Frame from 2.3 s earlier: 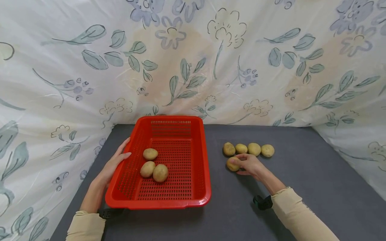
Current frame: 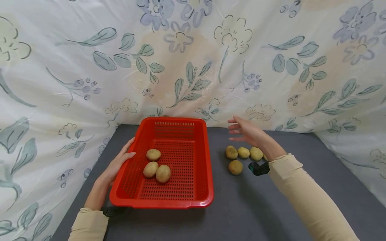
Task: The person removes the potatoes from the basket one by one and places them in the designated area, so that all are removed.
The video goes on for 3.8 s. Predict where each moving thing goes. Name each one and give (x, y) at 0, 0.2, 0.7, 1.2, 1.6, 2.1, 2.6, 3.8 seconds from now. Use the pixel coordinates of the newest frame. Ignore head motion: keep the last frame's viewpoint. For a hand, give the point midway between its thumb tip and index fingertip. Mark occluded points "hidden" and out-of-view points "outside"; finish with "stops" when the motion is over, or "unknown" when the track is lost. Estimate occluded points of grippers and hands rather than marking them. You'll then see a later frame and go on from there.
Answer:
right hand: (232, 119) (226, 119) (210, 118) (193, 123) (185, 126) (172, 133) (163, 143) (160, 173)

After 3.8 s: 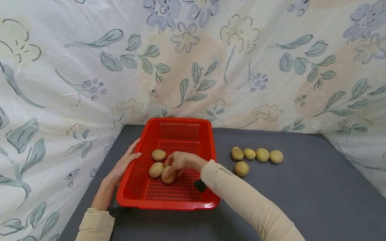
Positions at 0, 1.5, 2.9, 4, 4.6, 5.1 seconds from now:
large pale potato: (168, 175) (173, 159) (210, 137) (246, 148) (257, 161) (256, 167)
right hand: (166, 173) (172, 158) (212, 133) (250, 144) (262, 155) (260, 163)

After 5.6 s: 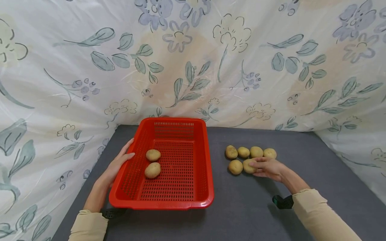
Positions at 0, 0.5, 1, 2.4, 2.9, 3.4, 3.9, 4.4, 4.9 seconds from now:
right hand: (253, 162) (253, 162) (253, 162) (256, 160) (253, 161) (253, 160) (259, 158) (258, 143) (248, 126)

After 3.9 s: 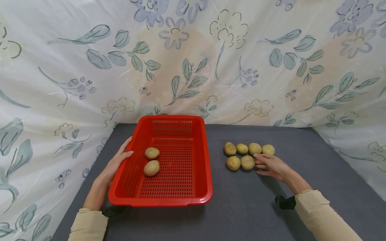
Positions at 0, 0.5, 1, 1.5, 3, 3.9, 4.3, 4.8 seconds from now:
right hand: (257, 155) (257, 140) (246, 123) (228, 117) (193, 116) (178, 120) (173, 124) (165, 129)

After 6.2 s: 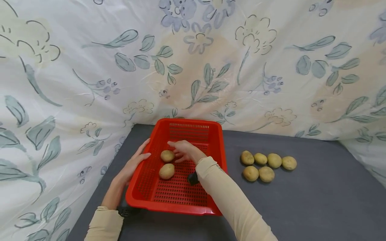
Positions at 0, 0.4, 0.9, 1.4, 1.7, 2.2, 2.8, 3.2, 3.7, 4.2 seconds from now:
small oval potato: (168, 156) (167, 156) (167, 156) (170, 150) (173, 145) (183, 139) (195, 136) (204, 134) (221, 135) (237, 137)
right hand: (170, 145) (167, 153) (166, 157) (169, 151) (172, 145) (181, 139) (193, 135) (203, 132) (220, 133) (237, 134)

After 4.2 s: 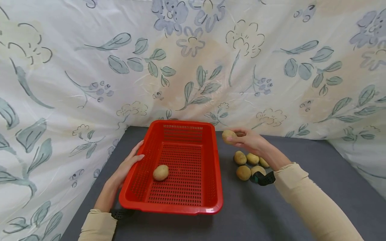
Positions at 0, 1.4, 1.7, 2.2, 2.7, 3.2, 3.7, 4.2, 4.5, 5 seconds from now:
small oval potato: (229, 137) (272, 167) (272, 171) stops
right hand: (229, 135) (276, 164) (276, 170) (274, 170) (274, 170) (275, 168) (276, 169) (279, 169) (281, 169) (289, 153)

